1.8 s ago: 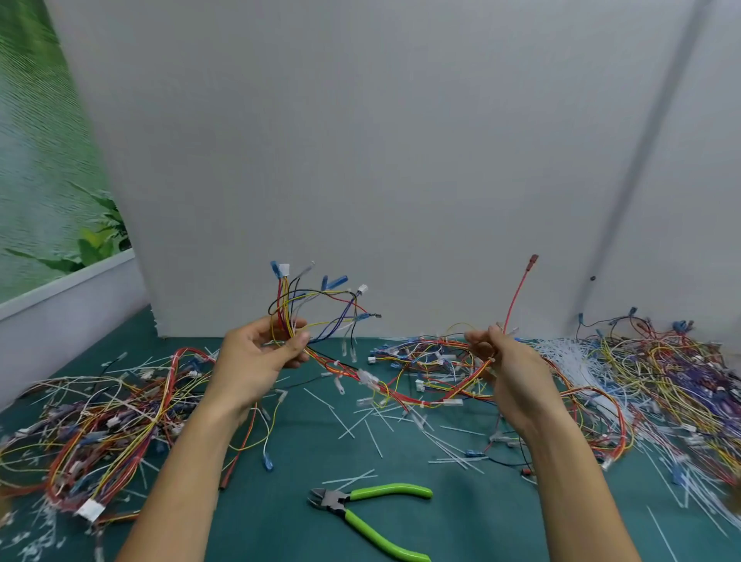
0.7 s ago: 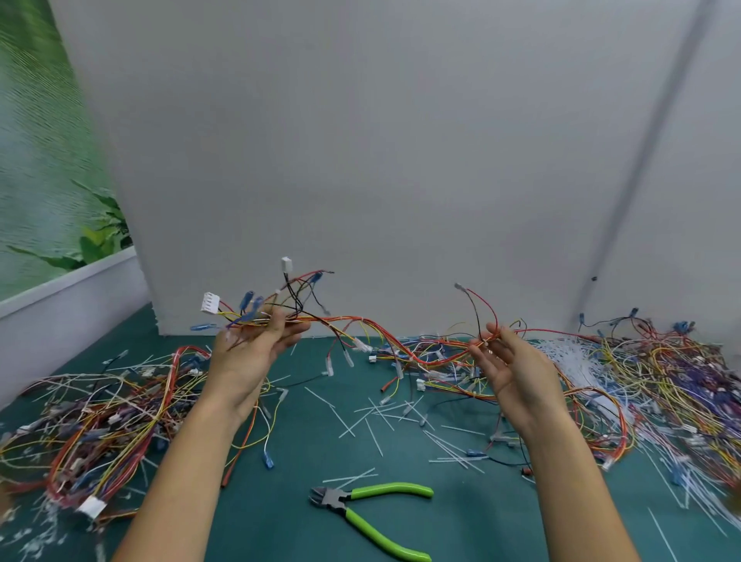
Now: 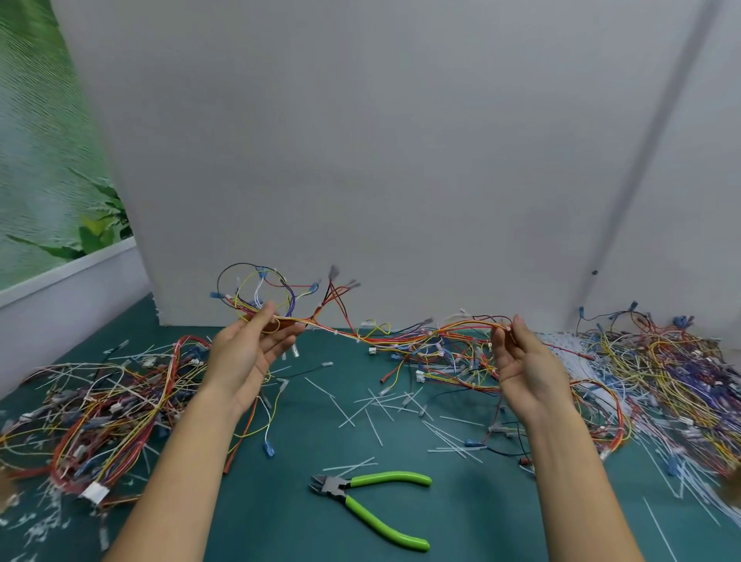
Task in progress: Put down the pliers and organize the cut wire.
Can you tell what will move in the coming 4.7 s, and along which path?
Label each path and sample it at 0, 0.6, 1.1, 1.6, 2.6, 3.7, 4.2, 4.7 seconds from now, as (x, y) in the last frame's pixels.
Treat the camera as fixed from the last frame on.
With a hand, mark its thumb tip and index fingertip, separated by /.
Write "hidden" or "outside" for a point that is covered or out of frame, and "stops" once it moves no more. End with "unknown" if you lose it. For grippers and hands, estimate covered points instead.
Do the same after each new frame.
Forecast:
red and yellow wire harness with connectors: (365, 338) (379, 319) (383, 339) (401, 314) (509, 419) stops
red and yellow wire harness with connectors: (162, 394) (162, 394) (162, 394) (162, 394) (162, 394) (165, 397) (169, 391) (226, 385)
left hand: (272, 304)/(278, 315) (268, 309)/(276, 314) (281, 305)/(287, 307) (362, 338)/(385, 351) (293, 407)/(281, 410) (256, 413)/(258, 398) (262, 361)/(260, 361) (352, 368)/(360, 366)
right hand: (512, 317)/(507, 324) (514, 314)/(510, 316) (506, 298)/(502, 292) (482, 234)/(481, 215) (335, 414)/(339, 417) (397, 354)/(385, 361) (454, 328)/(450, 331) (310, 399)/(307, 381)

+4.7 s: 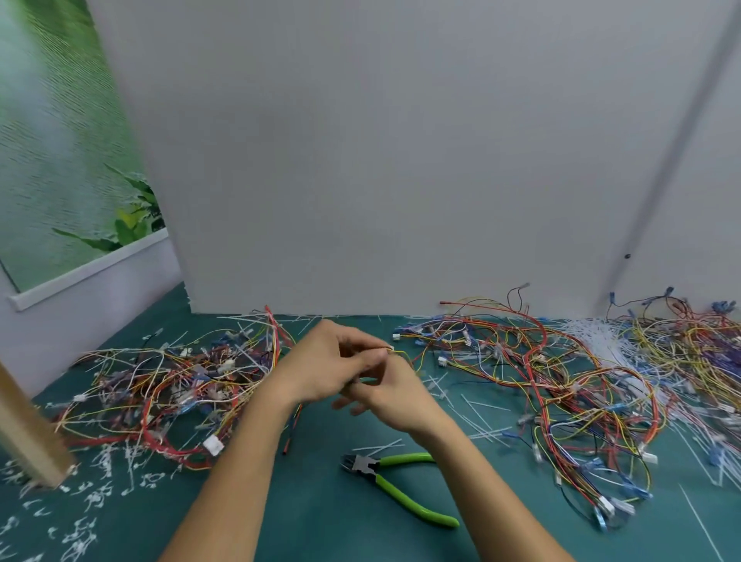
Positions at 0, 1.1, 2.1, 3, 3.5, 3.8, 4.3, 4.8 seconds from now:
red and yellow wire harness with connectors: (264, 365) (258, 346) (368, 341) (390, 348) (378, 341) (386, 345) (420, 343) (391, 358)
left hand: (380, 351)/(388, 349) (265, 329)/(258, 327) (373, 355)/(393, 338) (377, 367)/(374, 352) (364, 341)/(365, 329) (375, 338)/(385, 332) (374, 365)/(377, 343) (387, 327)/(386, 337)
right hand: (340, 381)/(337, 364) (357, 374)/(353, 383) (384, 327)/(371, 347) (394, 336)/(388, 339) (403, 343)/(409, 328) (390, 330)/(381, 353) (458, 298)/(455, 315) (396, 313)/(392, 358)

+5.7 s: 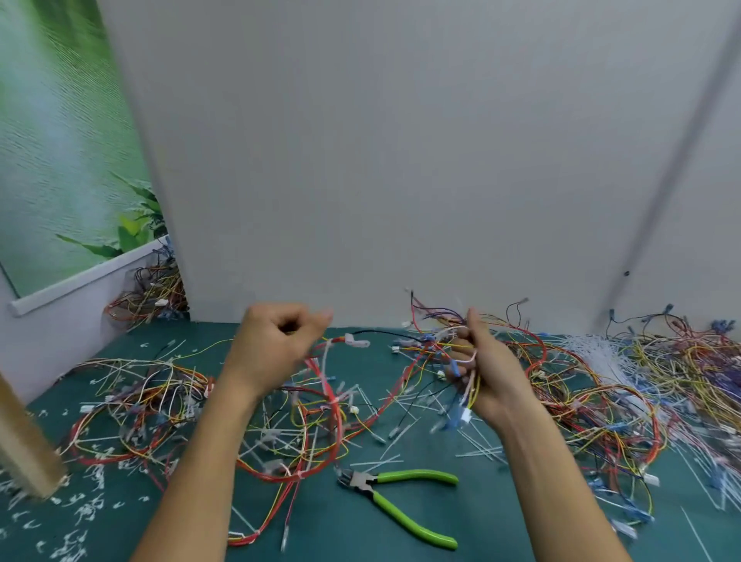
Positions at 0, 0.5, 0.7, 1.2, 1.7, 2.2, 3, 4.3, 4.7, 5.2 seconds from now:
red and yellow wire harness with connectors: (423, 353) (438, 388) (440, 352) (478, 304) (470, 305) (546, 285) (456, 319) (492, 276) (425, 259) (445, 244)
tangled heap of multicolored wires: (226, 419) (224, 441) (226, 430) (214, 428) (211, 420) (180, 422) (172, 403) stops
left hand: (329, 309)/(297, 347) (409, 396)/(358, 404) (307, 352)/(280, 364) (329, 335)/(340, 338) (334, 411)/(301, 383) (279, 396)/(269, 387) (315, 338)/(322, 324) (407, 373)/(413, 373) (300, 277)/(325, 286) (355, 306)/(355, 291)
right hand: (465, 309)/(460, 334) (484, 330)/(482, 343) (499, 313)/(506, 338) (534, 279)/(533, 318) (525, 280)/(518, 312) (620, 277)/(616, 306) (494, 296)/(485, 339) (538, 286)/(535, 325) (491, 305)/(480, 330) (482, 316)/(463, 314)

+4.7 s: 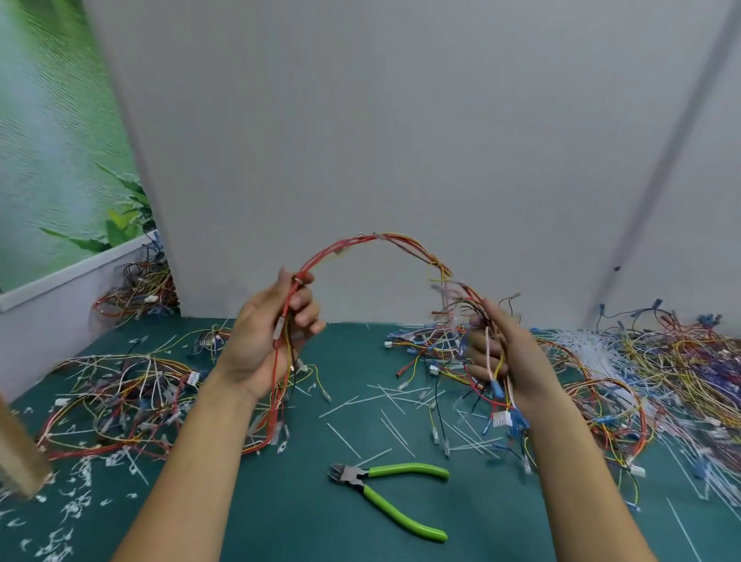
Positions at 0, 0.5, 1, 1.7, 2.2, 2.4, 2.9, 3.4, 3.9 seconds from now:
red and yellow wire harness with connectors: (417, 253) (436, 238) (400, 319) (411, 262) (407, 383) (413, 378) (419, 372) (414, 364) (414, 361)
left hand: (290, 271)/(316, 280) (345, 301)/(346, 285) (351, 300)/(348, 289) (331, 294)/(326, 283) (325, 306)/(341, 290) (326, 296)/(321, 286) (340, 302)/(344, 276) (341, 305)/(345, 285) (334, 302)/(345, 300)
right hand: (483, 299)/(472, 324) (474, 311)/(455, 308) (457, 311)/(452, 305) (460, 320)/(448, 322) (505, 287)/(465, 304) (507, 289)/(494, 292) (484, 315)/(485, 274) (458, 334)/(473, 295) (458, 322)/(483, 333)

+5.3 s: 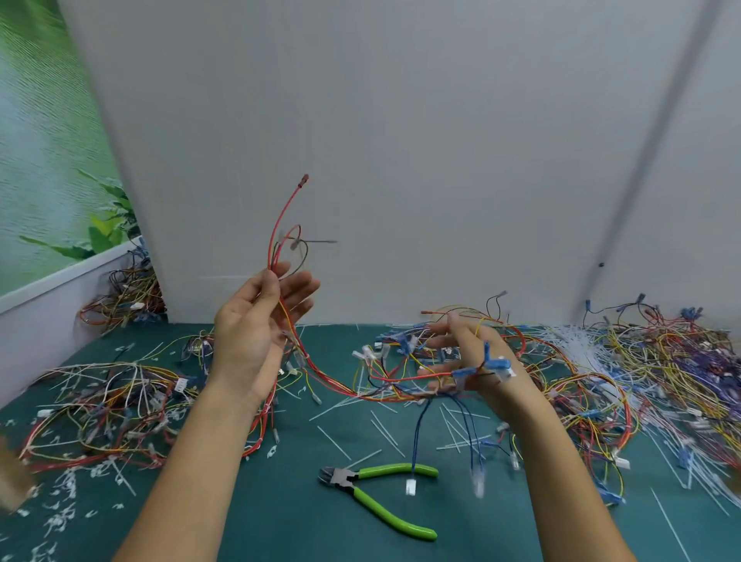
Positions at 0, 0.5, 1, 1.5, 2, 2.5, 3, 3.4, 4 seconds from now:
red and yellow wire harness with connectors: (370, 392) (404, 391) (385, 338) (389, 310) (394, 349) (364, 400) (326, 399) (318, 373) (309, 415)
left hand: (271, 276)/(288, 268) (255, 291)/(254, 288) (248, 289)/(257, 283) (250, 280)/(254, 273) (253, 271)/(269, 263) (300, 288)/(320, 285) (253, 271)/(263, 255) (233, 271)/(234, 258) (319, 308)/(322, 293)

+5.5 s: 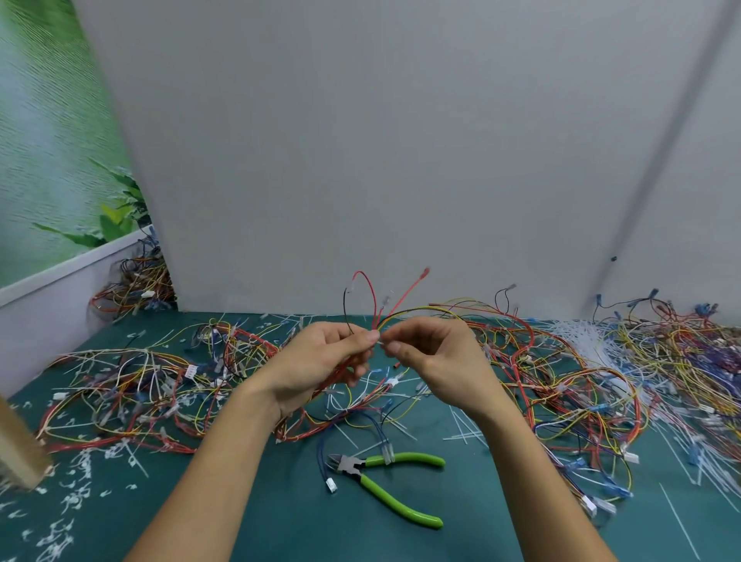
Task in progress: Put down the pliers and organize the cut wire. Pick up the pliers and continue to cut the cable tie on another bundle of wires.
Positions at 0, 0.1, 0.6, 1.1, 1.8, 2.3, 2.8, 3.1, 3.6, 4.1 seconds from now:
red and yellow wire harness with connectors: (330, 406) (329, 407) (327, 402) (291, 404) (287, 404) (290, 405) (306, 413) (314, 409) (345, 401) (342, 387)
green-handled cutting pliers: (383, 479) (383, 479) (383, 479) (383, 479) (383, 479) (383, 482) (431, 453) (458, 359) (441, 309) (384, 335)
left hand: (379, 335)/(380, 350) (380, 336)/(381, 350) (377, 323)/(376, 331) (263, 267)/(268, 282) (242, 266)/(248, 277) (242, 269)/(252, 276) (277, 279)/(288, 296) (302, 285)/(307, 302) (340, 298)/(344, 303) (341, 290)/(338, 292)
right hand: (389, 346)/(381, 337) (391, 345)/(384, 342) (396, 340)/(390, 335) (388, 453)/(394, 436) (413, 383)/(411, 385) (364, 507)/(379, 443) (389, 438)/(417, 450) (446, 335)/(425, 353) (457, 287)/(400, 292) (370, 353)/(370, 324)

